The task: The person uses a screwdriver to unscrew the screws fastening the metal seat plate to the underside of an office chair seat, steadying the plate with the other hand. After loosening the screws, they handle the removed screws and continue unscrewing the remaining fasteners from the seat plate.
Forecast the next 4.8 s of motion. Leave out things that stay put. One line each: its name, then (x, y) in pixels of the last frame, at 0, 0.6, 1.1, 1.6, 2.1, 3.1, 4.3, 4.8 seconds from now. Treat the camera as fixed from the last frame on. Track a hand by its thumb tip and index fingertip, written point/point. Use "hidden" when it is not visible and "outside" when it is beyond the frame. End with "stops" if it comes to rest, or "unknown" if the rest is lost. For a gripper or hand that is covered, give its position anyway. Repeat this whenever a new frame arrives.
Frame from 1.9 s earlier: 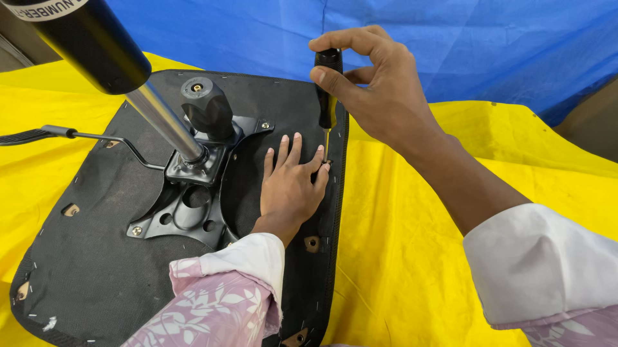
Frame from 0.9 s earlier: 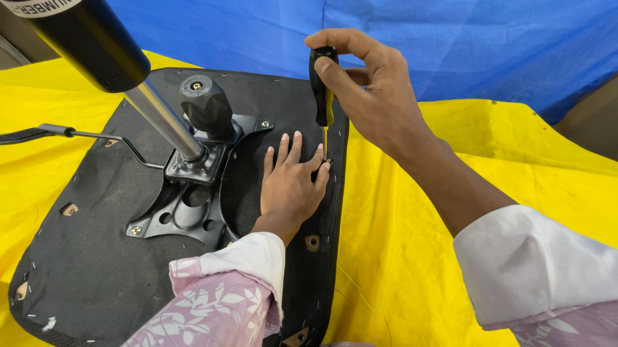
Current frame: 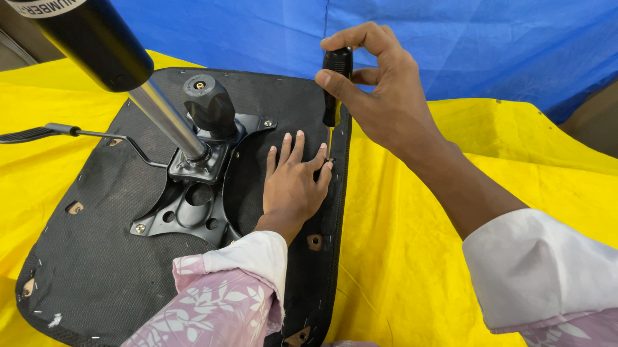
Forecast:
right hand: (319, 74)/(326, 47) (324, 77)/(325, 50) (313, 80)/(315, 55) (322, 69)/(312, 42) (322, 74)/(314, 47) (339, 75)/(338, 39) (313, 81)/(310, 50) (324, 78)/(328, 49)

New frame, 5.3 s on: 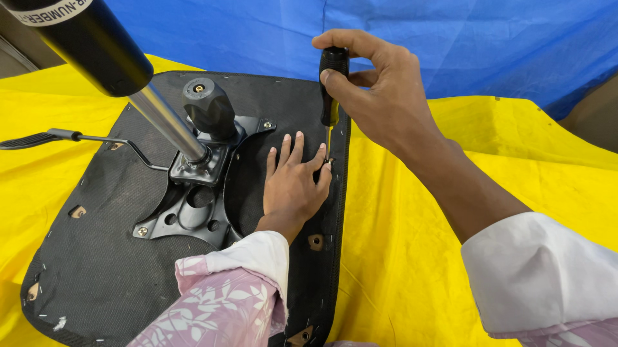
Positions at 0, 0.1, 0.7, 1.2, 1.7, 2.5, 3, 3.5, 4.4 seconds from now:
right hand: (328, 76)/(320, 48) (321, 76)/(319, 49) (312, 82)/(302, 56) (312, 75)/(300, 39) (302, 82)/(298, 46) (313, 82)/(304, 48) (310, 79)/(305, 53) (310, 75)/(308, 50) (314, 80)/(310, 50)

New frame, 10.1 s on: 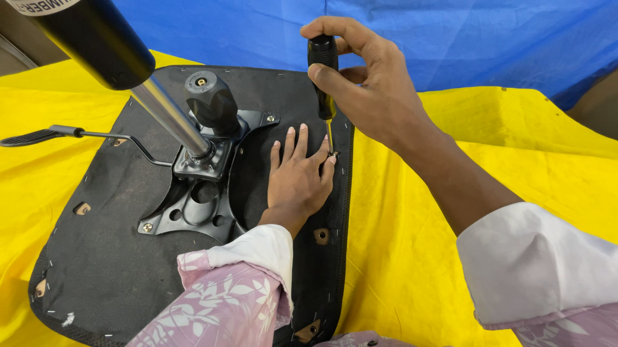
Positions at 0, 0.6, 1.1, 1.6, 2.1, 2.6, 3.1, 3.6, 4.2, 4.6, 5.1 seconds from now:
black and yellow screwdriver: (325, 94) (328, 96) (330, 94) (330, 94) (337, 90) (328, 93) (331, 92) (332, 94) (332, 91) (330, 94) (326, 99)
left hand: (331, 159)/(327, 139) (331, 160)/(327, 138) (331, 160)/(328, 138) (331, 160)/(328, 138) (332, 160)/(327, 137) (337, 163)/(315, 132) unknown
right hand: (313, 73)/(309, 36) (322, 70)/(311, 38) (320, 71)/(315, 35) (312, 71)/(311, 35) (330, 66)/(329, 30) (320, 70)/(307, 25) (322, 66)/(315, 28) (315, 70)/(317, 37) (327, 67)/(324, 24) (328, 76)/(320, 37) (322, 76)/(309, 47)

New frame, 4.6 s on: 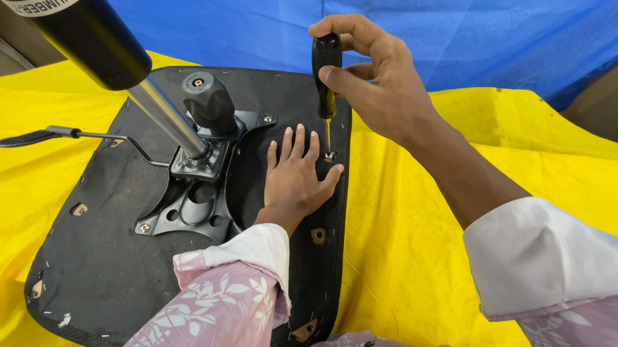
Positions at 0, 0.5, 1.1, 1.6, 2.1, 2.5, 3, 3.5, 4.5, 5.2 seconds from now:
left hand: (339, 169)/(312, 133) (339, 169)/(312, 134) (339, 169)/(313, 134) (339, 170)/(312, 134) (341, 174)/(315, 136) (342, 175)/(316, 137) (340, 175)/(315, 139) (339, 176)/(313, 142) (339, 181)/(313, 144) (338, 186)/(313, 146)
right hand: (325, 76)/(318, 37) (319, 76)/(306, 47) (315, 90)/(314, 61) (325, 84)/(320, 53) (327, 83)/(325, 51) (331, 89)/(323, 58) (336, 79)/(324, 47) (340, 79)/(332, 39) (326, 76)/(320, 38) (324, 75)/(319, 50)

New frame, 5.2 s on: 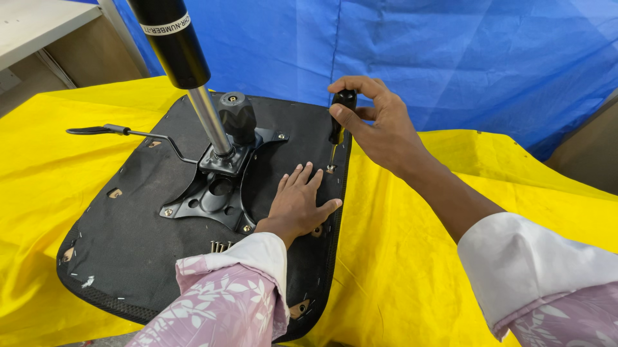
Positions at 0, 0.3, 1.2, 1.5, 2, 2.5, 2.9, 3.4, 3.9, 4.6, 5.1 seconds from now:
left hand: (338, 204)/(318, 169) (336, 202)/(318, 168) (335, 196)/(315, 164) (338, 199)/(318, 163) (339, 198)/(323, 169) (339, 200)/(325, 170) (340, 197)/(323, 164) (349, 210)/(323, 164) stops
right hand: (333, 108)/(331, 90) (341, 107)/(331, 83) (335, 113)/(333, 92) (341, 110)/(336, 81) (335, 109)/(333, 89) (343, 105)/(342, 80) (340, 102)/(339, 79) (330, 106)/(330, 81) stops

